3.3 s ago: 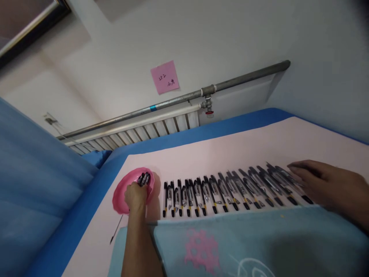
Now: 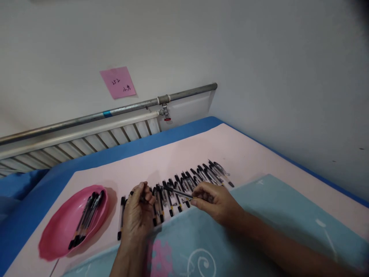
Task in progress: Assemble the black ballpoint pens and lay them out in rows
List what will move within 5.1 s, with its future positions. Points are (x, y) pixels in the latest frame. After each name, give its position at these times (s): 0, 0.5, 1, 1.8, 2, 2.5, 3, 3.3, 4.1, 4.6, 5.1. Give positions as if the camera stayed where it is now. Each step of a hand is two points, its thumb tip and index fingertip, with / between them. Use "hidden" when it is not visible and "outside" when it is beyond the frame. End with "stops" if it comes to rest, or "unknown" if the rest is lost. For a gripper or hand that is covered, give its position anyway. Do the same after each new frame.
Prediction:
black ballpoint pen with clear barrel: (182, 193) (180, 197) (224, 168) stops
thin black ink refill: (159, 189) (155, 190) (149, 193) (188, 203) (189, 202) (228, 166) (228, 169) stops
black pen cap with clip: (137, 195) (133, 196) (129, 196) (165, 199) (166, 201) (168, 207) (175, 213) (182, 214) (175, 207) (176, 207) (188, 208)
left hand: (146, 184)/(146, 185) (142, 185)/(139, 187) (139, 187)/(137, 188) (177, 195)/(173, 193) (177, 195)/(174, 192) (176, 199)/(176, 195) (176, 196)/(182, 191) (180, 196)/(185, 190) (183, 197)/(185, 197) (183, 199)/(186, 196) (187, 200)/(189, 190)
right hand: (192, 201)/(194, 199) (194, 201)/(194, 201) (234, 170)/(230, 171) (206, 209)/(198, 207) (204, 207)/(197, 205) (234, 171)/(229, 170) (225, 167)/(221, 170) (194, 210)/(187, 206) (239, 172)/(235, 174) (239, 167)/(232, 168) (195, 213)/(187, 206)

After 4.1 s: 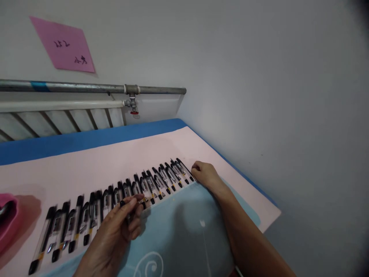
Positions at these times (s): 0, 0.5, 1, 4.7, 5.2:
black pen cap with clip: (127, 211) (128, 210) (142, 210) hidden hidden
left hand: (138, 199)/(141, 197) (138, 200)/(142, 197) (142, 201)/(147, 189) (121, 202)/(135, 193) (116, 200)/(133, 191)
right hand: (194, 169)/(191, 171) (194, 166)/(189, 166) (149, 214)/(141, 207) unknown

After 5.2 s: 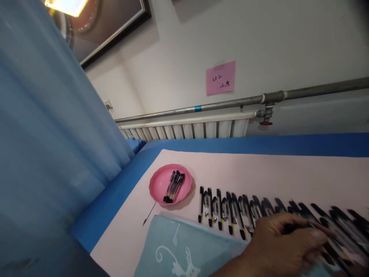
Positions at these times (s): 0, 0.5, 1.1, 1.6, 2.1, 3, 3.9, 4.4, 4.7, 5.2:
black ballpoint pen with clear barrel: (320, 242) (325, 256) (345, 266) (342, 262) (330, 253) (329, 247) outside outside outside outside
thin black ink refill: hidden hidden hidden hidden hidden (290, 219) (296, 237) (300, 248) outside outside
black pen cap with clip: hidden hidden hidden hidden hidden hidden hidden (261, 224) (293, 237) (292, 240)
left hand: (329, 232)/(338, 233) (316, 226)/(309, 229) (302, 218)/(290, 226) (303, 219)/(291, 223) (298, 219)/(288, 223) (283, 209)/(274, 206) unknown

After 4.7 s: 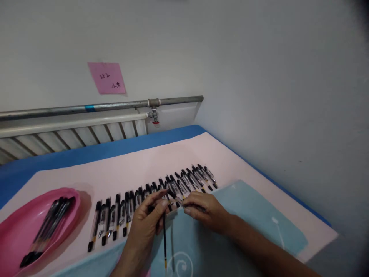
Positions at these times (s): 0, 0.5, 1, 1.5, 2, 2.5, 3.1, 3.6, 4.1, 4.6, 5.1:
black ballpoint pen with clear barrel: (179, 201) (185, 202) (212, 172) stops
thin black ink refill: (165, 237) (168, 239) (165, 231) (166, 230) (176, 208) (214, 168) stops
black pen cap with clip: (151, 208) (151, 210) (146, 207) (148, 209) (150, 212) (145, 212) (147, 219) (155, 219) (166, 228) (160, 226) (161, 223)
left hand: (165, 200)/(163, 192) (167, 202)/(163, 198) (162, 203)/(157, 197) (160, 203)/(155, 197) (162, 196)/(158, 195) (151, 197)/(150, 192) (153, 199)/(153, 195) (157, 199)/(163, 196) (171, 206)/(173, 198) (167, 205)/(171, 203) (163, 202)/(168, 198)
right hand: (186, 210)/(181, 208) (188, 199)/(183, 199) (219, 175)/(214, 174) (217, 174)/(213, 176) (188, 228)/(180, 224) (220, 171)/(218, 176) (221, 173)/(216, 174) (209, 175)/(203, 174) (176, 217)/(173, 215) (226, 177)/(223, 178) (215, 179)/(209, 177)

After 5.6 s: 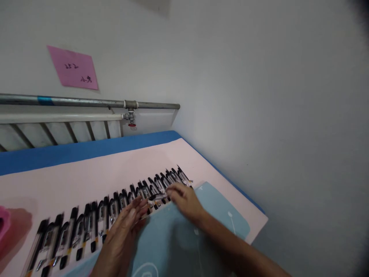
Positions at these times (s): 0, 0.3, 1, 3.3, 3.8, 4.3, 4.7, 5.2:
black pen cap with clip: (160, 196) (165, 190) (177, 181) hidden hidden hidden hidden hidden
left hand: (136, 206)/(137, 199) (136, 207)/(142, 203) (141, 209)/(145, 207) unknown
right hand: (170, 192)/(165, 193) (190, 174)/(186, 176) (177, 181)/(175, 179) (167, 248)/(162, 249) (160, 251)/(155, 252) outside (28, 201)/(20, 209) (46, 190)/(39, 197)

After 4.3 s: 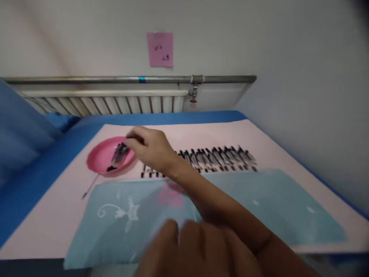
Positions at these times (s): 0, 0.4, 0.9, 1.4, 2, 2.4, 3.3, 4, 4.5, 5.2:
black ballpoint pen with clear barrel: hidden (118, 151) (116, 151) (107, 149) (109, 137) (135, 133) (134, 143) (131, 140) (134, 143) (135, 143)
left hand: (196, 223)/(192, 214) (111, 145)/(112, 149) (118, 152)/(116, 157) (112, 151)/(111, 155) (112, 136)/(115, 138) (132, 130)/(138, 128) (125, 131)/(131, 131) (122, 132)/(124, 132) stops
right hand: (131, 140)/(128, 145) (149, 134)/(146, 137) (153, 132)/(151, 135) (153, 133)/(151, 137) (151, 133)/(149, 137) (138, 142)/(135, 145) (141, 149)/(138, 154) (138, 147)/(138, 148) (137, 143)/(136, 148) (137, 143)/(135, 148)

